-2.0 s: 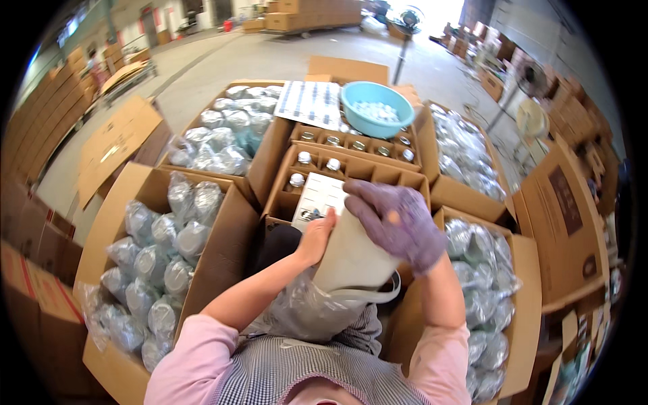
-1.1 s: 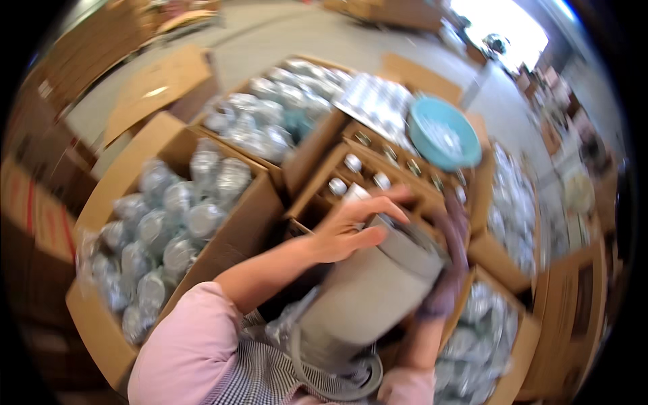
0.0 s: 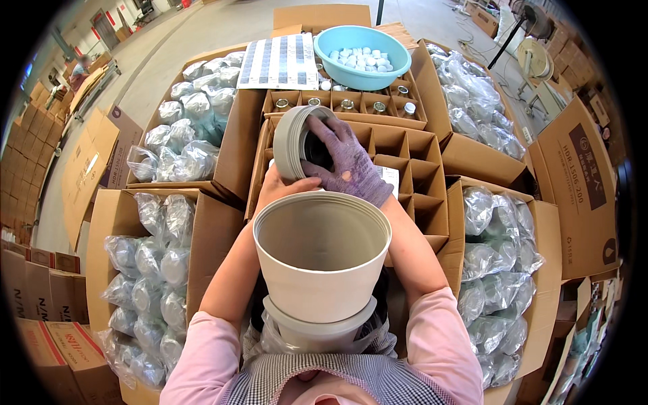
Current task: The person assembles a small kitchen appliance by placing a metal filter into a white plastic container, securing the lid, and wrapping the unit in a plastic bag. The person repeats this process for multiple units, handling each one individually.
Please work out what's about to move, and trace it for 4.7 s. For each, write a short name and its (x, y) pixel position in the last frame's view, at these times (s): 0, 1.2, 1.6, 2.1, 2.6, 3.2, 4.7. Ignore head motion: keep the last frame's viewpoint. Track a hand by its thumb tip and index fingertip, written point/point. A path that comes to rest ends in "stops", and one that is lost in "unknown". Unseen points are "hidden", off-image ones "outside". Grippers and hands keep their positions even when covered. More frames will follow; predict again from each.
gray threaded round lid: (302, 145) (259, 143) (271, 170) (307, 203) (332, 195) stops
shiny silver flask liner: hidden hidden (317, 174) (314, 170) (299, 96) (310, 119) (322, 232)
white label sheet, mostly peeled: (387, 180) (339, 189) (358, 186) stops
left hand: (317, 180)/(310, 158) (241, 159)/(252, 147) (266, 179)/(263, 173) (284, 210)/(283, 193) (310, 182)/(298, 165) (267, 110)/(309, 103) (285, 187)/(273, 185)
right hand: (305, 168)/(312, 119) (320, 177)/(327, 160) (321, 190)/(321, 184) (308, 179)/(311, 166) (311, 78)/(310, 51) (362, 58)/(357, 46) (348, 251)/(327, 208)

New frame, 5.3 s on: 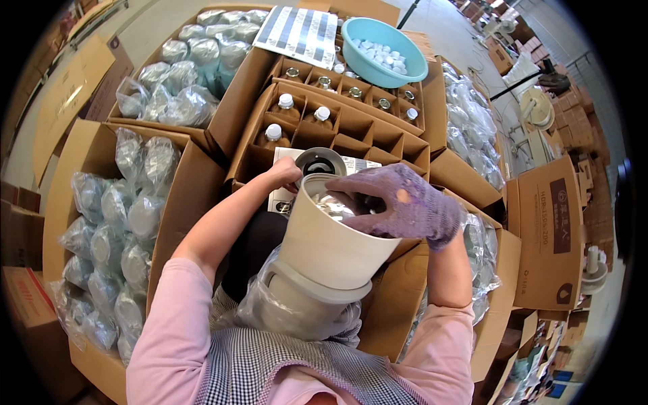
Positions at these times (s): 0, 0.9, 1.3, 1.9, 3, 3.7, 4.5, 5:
beige plastic thermos shell with handle: (329, 253) (339, 243) (339, 250) (334, 256) (342, 253) (327, 254) (326, 262) (321, 265)
gray threaded round lid: (320, 166) (329, 121) (334, 172) (346, 187) (352, 177) (342, 190) (341, 188) (336, 191)
shiny silver flask liner: (337, 206) (351, 195) hidden hidden hidden hidden hidden hidden
left hand: (297, 175)/(296, 179) (311, 154)/(331, 88) (340, 179)/(357, 158) (360, 216)/(360, 192) (345, 172)/(355, 161) (345, 192)/(348, 187) (349, 201)/(348, 193) (349, 205)/(343, 201)
right hand: (350, 223)/(335, 185) (353, 136)/(396, 101) (414, 121)/(355, 129) (414, 153)/(355, 151) (419, 164)/(400, 127) (389, 171)/(342, 176) (377, 176)/(336, 168) (371, 182)/(347, 163)

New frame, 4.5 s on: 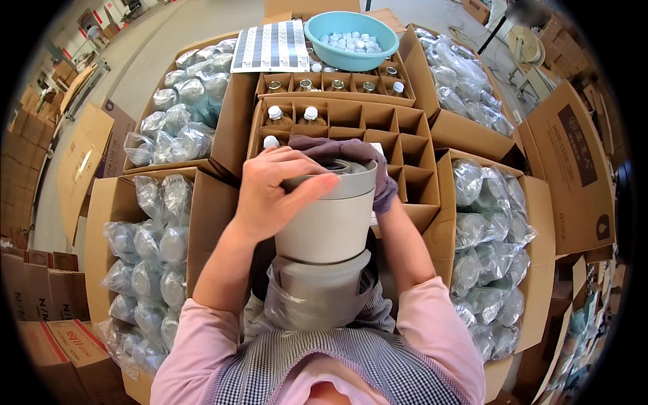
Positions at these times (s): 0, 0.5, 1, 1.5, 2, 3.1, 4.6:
beige plastic thermos shell with handle: (322, 243) (319, 248) (311, 242) (359, 296) (350, 330) (296, 309) (326, 262)
gray threaded round lid: (334, 176) (333, 180) (308, 180) (418, 238) (403, 298) (324, 209) (340, 181)
clear plastic bag: (316, 307) (316, 307) (316, 307) (289, 318) (288, 336) (285, 326) (299, 311)
left hand: (327, 182)/(325, 175) (328, 185)/(325, 184) (269, 179)/(297, 175) (335, 234)/(345, 242) (326, 259)/(337, 255) (287, 250)/(275, 229) (259, 252)/(281, 244)
right hand: (348, 153)/(311, 156) (343, 160)/(320, 150) (331, 177)/(318, 162) (435, 261)/(421, 222) (410, 322)/(412, 272) (370, 261)/(351, 167) (372, 284)/(381, 244)

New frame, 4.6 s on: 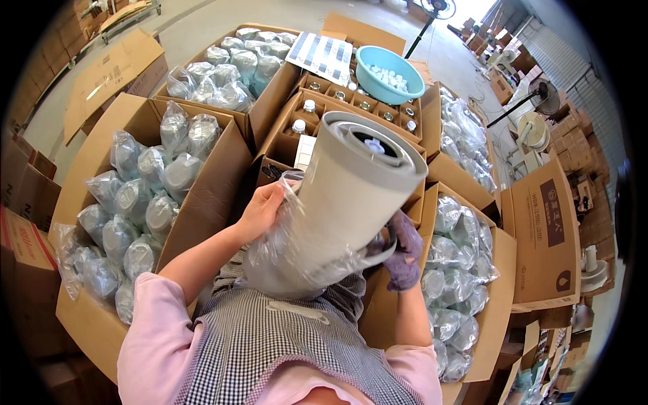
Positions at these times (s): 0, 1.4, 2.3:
beige plastic thermos shell with handle: (339, 208) (398, 292) (230, 142)
gray threaded round lid: (373, 147) hidden (361, 132)
clear plastic bag: (299, 248) (401, 286) (230, 142)
left hand: (285, 183)/(302, 187) (288, 269)/(282, 292) (170, 197)/(180, 181)
right hand: (369, 240)/(388, 203) (453, 278)/(447, 256) (364, 111)/(359, 102)

